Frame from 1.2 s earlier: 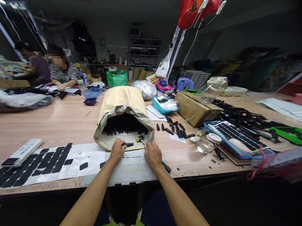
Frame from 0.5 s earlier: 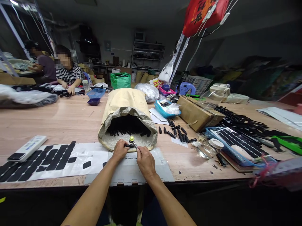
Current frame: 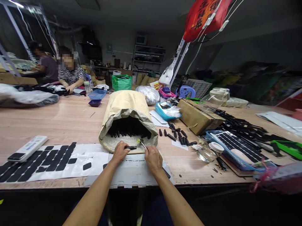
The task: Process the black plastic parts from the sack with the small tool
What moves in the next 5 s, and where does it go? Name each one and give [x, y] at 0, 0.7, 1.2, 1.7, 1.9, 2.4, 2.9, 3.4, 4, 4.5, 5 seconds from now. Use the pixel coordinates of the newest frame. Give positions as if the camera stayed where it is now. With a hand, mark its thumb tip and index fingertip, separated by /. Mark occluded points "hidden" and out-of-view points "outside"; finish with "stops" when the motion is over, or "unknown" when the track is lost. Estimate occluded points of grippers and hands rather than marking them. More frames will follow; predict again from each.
small mallet with yellow tip and black handle: [151, 155] [153, 157] [153, 156] [153, 157] [153, 157] [153, 157] [153, 156] [149, 160] [147, 170] [146, 168] [155, 160]
black plastic part: [131, 148] [130, 143] [137, 224] hidden hidden hidden hidden hidden hidden hidden hidden
left hand: [128, 149]/[130, 148] [127, 140]/[129, 149] [135, 225]/[131, 220] [134, 216]/[134, 209] [140, 222]/[142, 220] [130, 130]/[131, 130] [129, 152]/[131, 152] [131, 157]/[131, 155] stops
right hand: [147, 149]/[145, 148] [148, 150]/[148, 149] [148, 151]/[148, 150] [148, 150]/[148, 150] [148, 150]/[148, 149] [148, 150]/[148, 149] [148, 150]/[148, 150] [147, 154]/[144, 152] [145, 163]/[142, 160] [143, 161]/[140, 159] [149, 154]/[148, 152]

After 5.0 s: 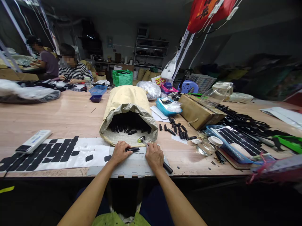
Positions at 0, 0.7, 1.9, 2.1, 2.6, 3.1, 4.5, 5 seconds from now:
small mallet with yellow tip and black handle: [154, 153] [154, 154] [153, 153] [154, 154] [151, 159] [145, 162] [155, 152] [155, 152]
right hand: [148, 148]/[148, 146] [148, 147]/[148, 146] [148, 147]/[148, 146] [148, 147]/[148, 146] [149, 152]/[145, 150] [142, 157]/[139, 155] [150, 146]/[150, 144] [150, 146]/[150, 145]

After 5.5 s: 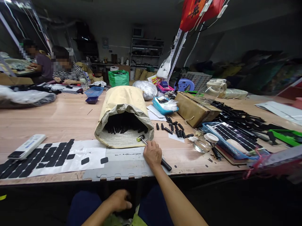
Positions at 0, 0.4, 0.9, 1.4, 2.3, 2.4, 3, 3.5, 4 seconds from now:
small mallet with yellow tip and black handle: [153, 152] [153, 152] [153, 151] [153, 151] [145, 160] [143, 161] [154, 152] stops
black plastic part: hidden hidden [114, 132] [128, 151] [128, 150] [128, 150] [129, 148] [137, 193] hidden
left hand: [131, 206]/[132, 200] [118, 129]/[117, 130] [114, 133]/[114, 131] [129, 153]/[130, 150] [130, 152]/[131, 150] [130, 152]/[130, 151] [128, 147]/[129, 151] [135, 192]/[138, 191] [131, 196]/[131, 188]
right hand: [148, 145]/[148, 145] [148, 145]/[148, 144] [147, 145]/[148, 144] [147, 145]/[147, 144] [141, 154]/[138, 153] [140, 156]/[137, 154] [148, 145]/[147, 143] stops

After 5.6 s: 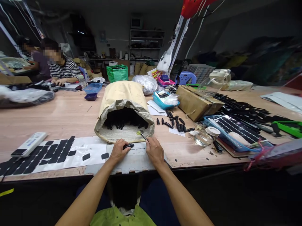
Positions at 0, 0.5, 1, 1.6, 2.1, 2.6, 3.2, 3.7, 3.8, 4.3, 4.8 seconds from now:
small mallet with yellow tip and black handle: [151, 148] [144, 157] [143, 156] [153, 145] stops
black plastic part: hidden hidden hidden hidden hidden hidden hidden hidden [118, 133] [128, 145] [126, 146]
right hand: [148, 141]/[145, 139] [142, 150]/[139, 149] [140, 149]/[137, 148] [146, 140]/[146, 139] stops

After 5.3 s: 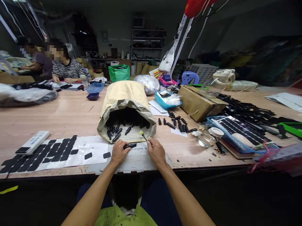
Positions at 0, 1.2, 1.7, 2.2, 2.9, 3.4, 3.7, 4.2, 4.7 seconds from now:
small mallet with yellow tip and black handle: [153, 148] [154, 150] [153, 149] [154, 149] [153, 149] [153, 149] [152, 150] [146, 157] [144, 156]
black plastic part: [130, 146] [130, 147] [135, 195] hidden hidden hidden hidden hidden hidden
black plastic part: hidden hidden hidden hidden [108, 132] [129, 145] stops
left hand: [129, 147]/[129, 146] [129, 147]/[128, 146] [135, 198]/[138, 195] [134, 195]/[135, 189] [110, 134]/[108, 136] [129, 147]/[129, 144] stops
right hand: [149, 142]/[146, 141] [148, 143]/[147, 141] [147, 143]/[148, 142] [147, 143]/[148, 142] [147, 143]/[147, 142] [147, 143]/[147, 142] [147, 144]/[144, 142] [144, 150]/[140, 148] [141, 150]/[138, 147]

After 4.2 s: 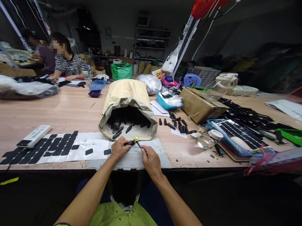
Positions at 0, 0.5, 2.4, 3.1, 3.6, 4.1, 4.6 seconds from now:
small mallet with yellow tip and black handle: [147, 155] [145, 154] [153, 150] [152, 150] [150, 150] [145, 156] [150, 147]
right hand: [144, 149]/[141, 146] [142, 148]/[138, 145] [148, 144]/[147, 142] [147, 144]/[147, 142] [147, 144]/[144, 141] [142, 149]/[138, 147] [146, 141]/[144, 139]

